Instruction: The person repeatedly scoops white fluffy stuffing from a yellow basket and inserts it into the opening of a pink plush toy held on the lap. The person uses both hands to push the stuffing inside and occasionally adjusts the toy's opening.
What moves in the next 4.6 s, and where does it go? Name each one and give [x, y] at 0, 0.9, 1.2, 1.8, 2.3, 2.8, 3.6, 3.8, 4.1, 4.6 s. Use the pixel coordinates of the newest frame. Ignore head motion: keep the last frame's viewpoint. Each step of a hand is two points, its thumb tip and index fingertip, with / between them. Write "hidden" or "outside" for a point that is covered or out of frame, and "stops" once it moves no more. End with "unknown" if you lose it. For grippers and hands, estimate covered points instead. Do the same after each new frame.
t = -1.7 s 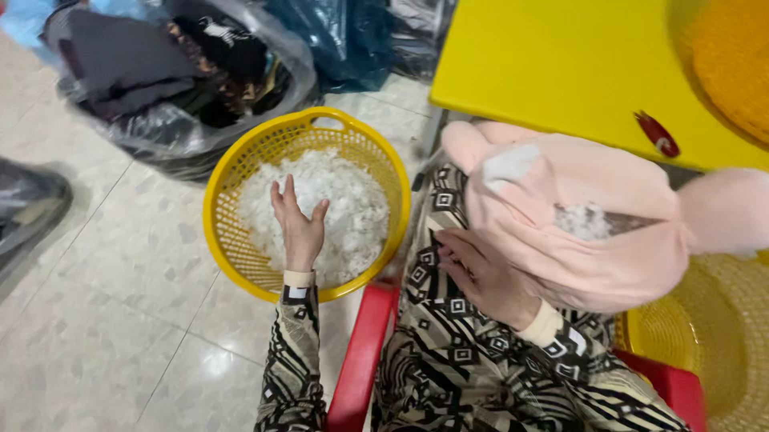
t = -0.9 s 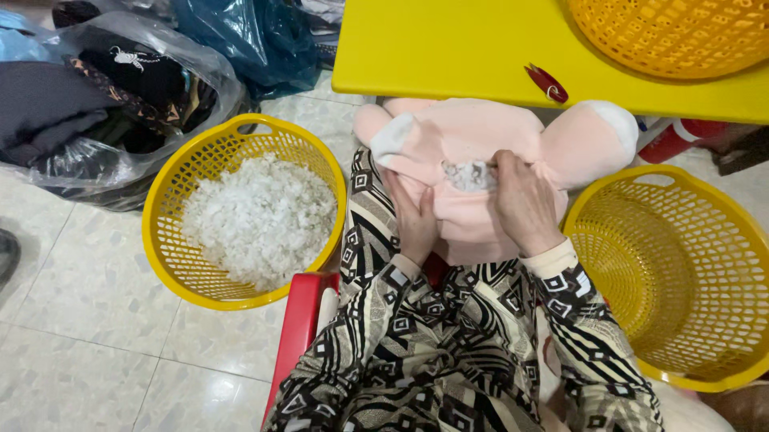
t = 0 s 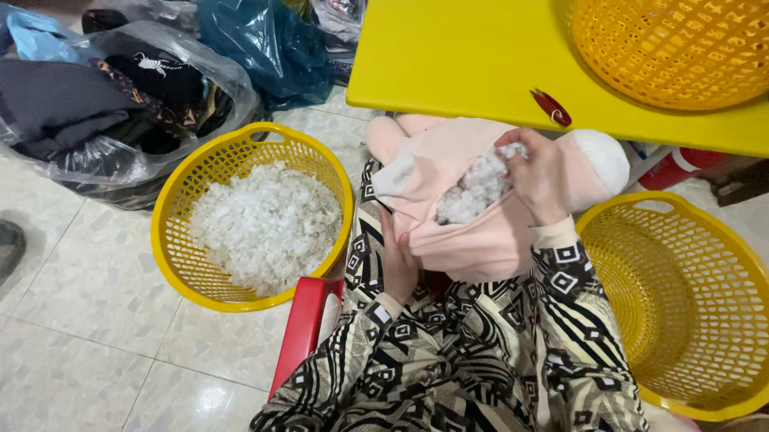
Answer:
pink plush toy: [471, 194] [477, 206] [477, 206] [486, 185] [496, 175] stops
clump of white stuffing: [484, 178] [512, 151] [491, 139] [283, 98] [233, 215] [216, 228] [232, 216] [239, 217] [268, 209] [260, 209]
left hand: [405, 231]/[380, 202] [515, 163]/[515, 104] [495, 138]/[495, 112] [281, 85]/[282, 71] [212, 200]/[215, 189] [238, 229]/[236, 227] [219, 218]/[219, 211] [181, 214]/[179, 210] [175, 177]/[157, 171] [232, 198]/[234, 195]
right hand: [513, 154]/[500, 144] [503, 151]/[521, 121] [473, 196]/[505, 124] [478, 181]/[467, 168] [243, 199]/[230, 179] [175, 177]/[178, 176] [245, 221]/[236, 212] [263, 218]/[253, 212] [262, 219]/[262, 201] [275, 215]/[269, 210]

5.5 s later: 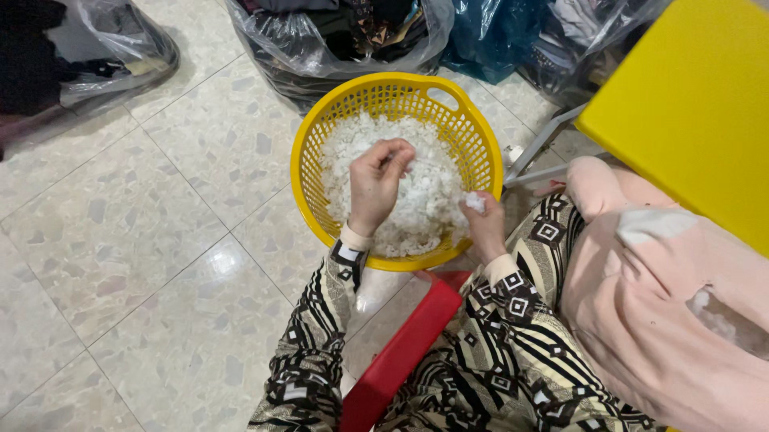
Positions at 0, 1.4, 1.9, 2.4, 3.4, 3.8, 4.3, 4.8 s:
clump of white stuffing: [472, 204] [419, 200] [417, 206] [422, 191] [474, 170] [467, 172] [500, 140] hidden
left hand: [407, 156]/[410, 153] [421, 205]/[425, 200] [425, 213]/[432, 207] [397, 186]/[417, 178] [396, 174]/[395, 173] [417, 178]/[408, 152] [404, 166]/[403, 164] [454, 181]/[443, 142]
right hand: [460, 202]/[467, 192] [461, 170]/[462, 165] [426, 194]/[426, 186] [422, 204]/[426, 183] [479, 177]/[476, 170] [468, 177]/[465, 176] [498, 150]/[500, 134] [640, 296]/[658, 268]

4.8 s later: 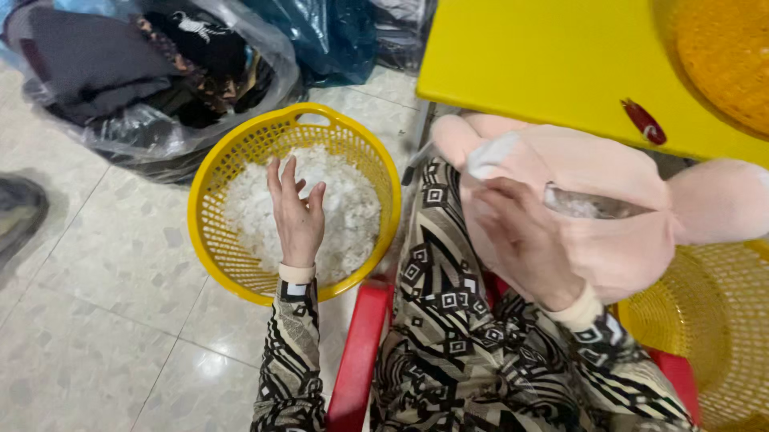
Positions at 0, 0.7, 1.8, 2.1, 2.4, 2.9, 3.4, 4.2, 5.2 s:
pink plush toy: [583, 206] [563, 228] [576, 228] [573, 211] stops
clump of white stuffing: hidden [581, 241] [673, 217] [698, 206] [564, 207] [341, 197] [314, 196] [379, 186] [381, 196]
left hand: [321, 188]/[294, 160] [529, 247]/[482, 182] [539, 251]/[511, 198] [599, 224]/[578, 171] [481, 181]/[528, 153] [312, 194]/[331, 168] [300, 199]/[298, 191] [207, 194]/[201, 191] [270, 192]/[272, 188]
right hand: [482, 219]/[481, 191] [612, 272]/[597, 250] [709, 207]/[703, 190] outside/[764, 189] [614, 206]/[605, 184] [340, 230]/[342, 160] [310, 213]/[303, 198] [373, 186]/[374, 182] [373, 197]/[371, 191]

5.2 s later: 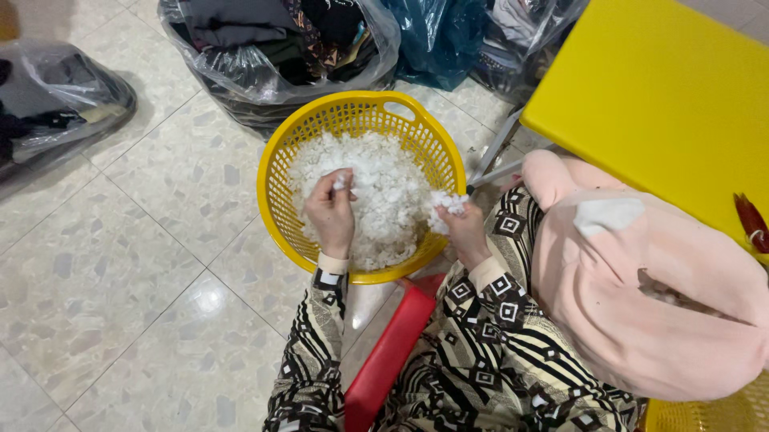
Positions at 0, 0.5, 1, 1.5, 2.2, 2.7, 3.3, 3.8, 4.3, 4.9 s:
pink plush toy: [658, 288] [658, 288] [658, 288] [658, 288] [658, 288] [658, 288] [658, 288] [665, 297] [656, 260] [667, 272]
clump of white stuffing: [446, 209] [415, 211] [426, 221] [437, 217] [427, 218] [416, 213] hidden hidden hidden hidden
left hand: [348, 174]/[351, 171] [404, 204]/[411, 195] [378, 196]/[361, 174] [372, 163]/[358, 143] [392, 202]/[391, 202] [408, 216]/[407, 204] [387, 206]/[367, 172] [570, 346]/[547, 276] [591, 309]/[566, 279] [590, 339]/[596, 336]
right hand: [437, 208]/[436, 201] [419, 219]/[421, 213] [418, 220]/[419, 206] [433, 217]/[434, 206] [435, 216]/[433, 214] [426, 224]/[425, 217] [464, 248]/[473, 211] [682, 427]/[733, 410] [620, 298]/[623, 285] [587, 319]/[593, 310]

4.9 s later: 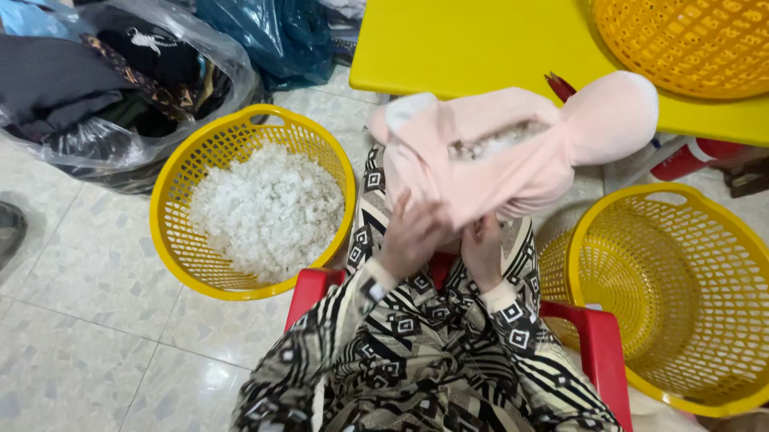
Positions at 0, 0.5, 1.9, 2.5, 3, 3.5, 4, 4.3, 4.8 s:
pink plush toy: [493, 150] [486, 177] [482, 169] [494, 159] [495, 173] [495, 173] [506, 171] [512, 166] [512, 166]
clump of white stuffing: hidden hidden [485, 181] [529, 144] [518, 156] [499, 154] [407, 85] [336, 137] [267, 201]
left hand: [447, 231]/[447, 227] [441, 271]/[445, 259] [454, 258]/[446, 257] [463, 270]/[471, 256] [524, 199]/[508, 95] [490, 163]/[495, 135] [410, 92]/[398, 65] [335, 148]/[329, 125] [273, 198]/[270, 190]
right hand: [459, 218]/[462, 208] [518, 228]/[510, 230] [514, 167]/[508, 161] [572, 138]/[557, 115] [547, 148]/[527, 126] [484, 193]/[511, 147] [502, 170]/[536, 113] [357, 190]/[380, 108] [278, 203]/[281, 190]

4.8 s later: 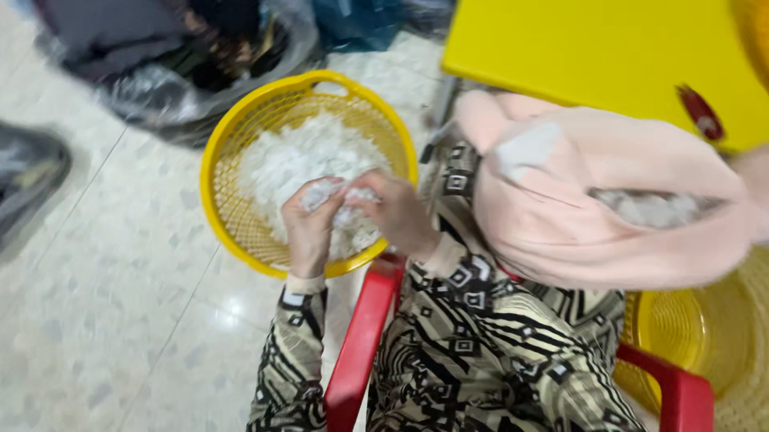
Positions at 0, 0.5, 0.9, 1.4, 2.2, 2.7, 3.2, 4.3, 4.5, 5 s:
clump of white stuffing: [336, 196] [347, 160] [309, 185] [326, 198] [332, 193] [361, 193] [375, 196] [388, 190] [367, 182] [356, 156]
left hand: [341, 191]/[338, 182] [268, 192]/[268, 187] [270, 196]/[297, 164] [281, 196]/[281, 191] [301, 182]/[301, 180] [306, 166]/[297, 158] [293, 192]/[296, 190] [305, 174]/[277, 162] [363, 203]/[352, 179] [336, 201]/[339, 199]
right hand: [350, 201]/[355, 187] [343, 164]/[345, 137] [310, 208]/[305, 164] [335, 203]/[332, 190] [350, 198]/[352, 198] [359, 195]/[355, 180] [376, 189]/[372, 182] [387, 188]/[386, 178] [376, 183]/[371, 177] [362, 161]/[359, 154]

